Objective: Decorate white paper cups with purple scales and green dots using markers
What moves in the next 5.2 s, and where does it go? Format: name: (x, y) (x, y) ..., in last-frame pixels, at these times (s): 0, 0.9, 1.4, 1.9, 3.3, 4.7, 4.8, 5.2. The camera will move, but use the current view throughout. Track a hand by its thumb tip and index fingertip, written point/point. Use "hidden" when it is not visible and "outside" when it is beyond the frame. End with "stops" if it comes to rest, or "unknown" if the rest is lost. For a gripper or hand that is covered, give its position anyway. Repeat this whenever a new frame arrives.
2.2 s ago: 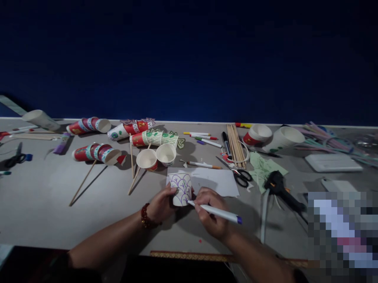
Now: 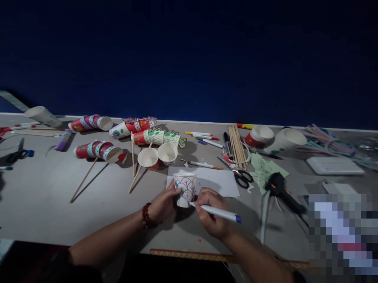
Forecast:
right hand: (198, 204)/(198, 211) (197, 202)/(195, 205) (201, 200)/(200, 203) (199, 200)/(198, 206) (198, 204)/(196, 211) stops

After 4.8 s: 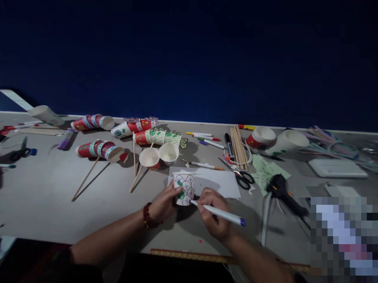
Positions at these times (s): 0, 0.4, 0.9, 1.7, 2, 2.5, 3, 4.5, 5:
right hand: (201, 204)/(200, 209) (199, 203)/(199, 210) (201, 207)/(201, 213) (199, 210)/(199, 216) (201, 210)/(202, 216) (203, 203)/(202, 204) (204, 201)/(203, 200) stops

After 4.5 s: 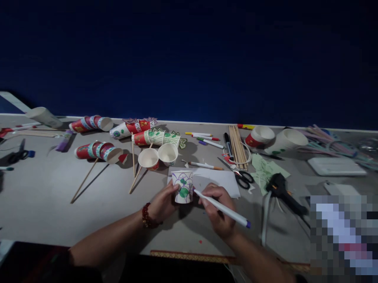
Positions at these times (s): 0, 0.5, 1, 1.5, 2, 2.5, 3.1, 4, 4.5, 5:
white marker with purple end: (221, 208) (221, 207) (218, 207) (218, 207) (218, 207) (215, 208) (214, 207) (214, 210) stops
right hand: (204, 198)/(203, 198) (203, 198)/(202, 198) (202, 198)/(200, 199) (202, 198)/(201, 201) (201, 198)/(201, 202) (200, 199)/(199, 202) (199, 198)/(197, 201) (200, 202)/(200, 208) (200, 205)/(201, 212) (198, 202)/(196, 205)

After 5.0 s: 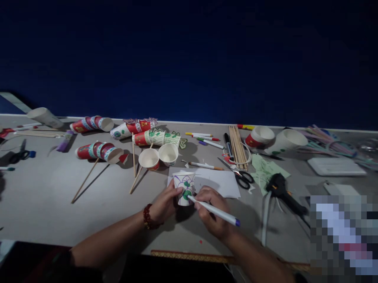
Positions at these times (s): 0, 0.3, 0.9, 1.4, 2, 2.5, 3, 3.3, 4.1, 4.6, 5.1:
right hand: (198, 202)/(196, 205) (197, 201)/(194, 203) (201, 200)/(201, 204) (201, 198)/(200, 202) (202, 203)/(202, 208) (199, 205)/(197, 208) (198, 203)/(196, 208) (198, 206)/(198, 213) (196, 207)/(195, 211) (197, 205)/(197, 212) (199, 205)/(200, 211)

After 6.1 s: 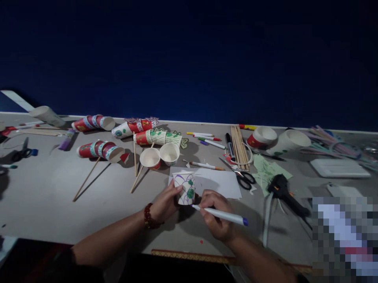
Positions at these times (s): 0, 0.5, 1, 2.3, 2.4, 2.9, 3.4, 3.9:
right hand: (202, 208)/(204, 215) (205, 205)/(204, 208) (202, 202)/(199, 205) (201, 207)/(202, 214) (201, 208)/(202, 214) (199, 203)/(197, 206) (201, 202)/(200, 207) (202, 199)/(201, 202)

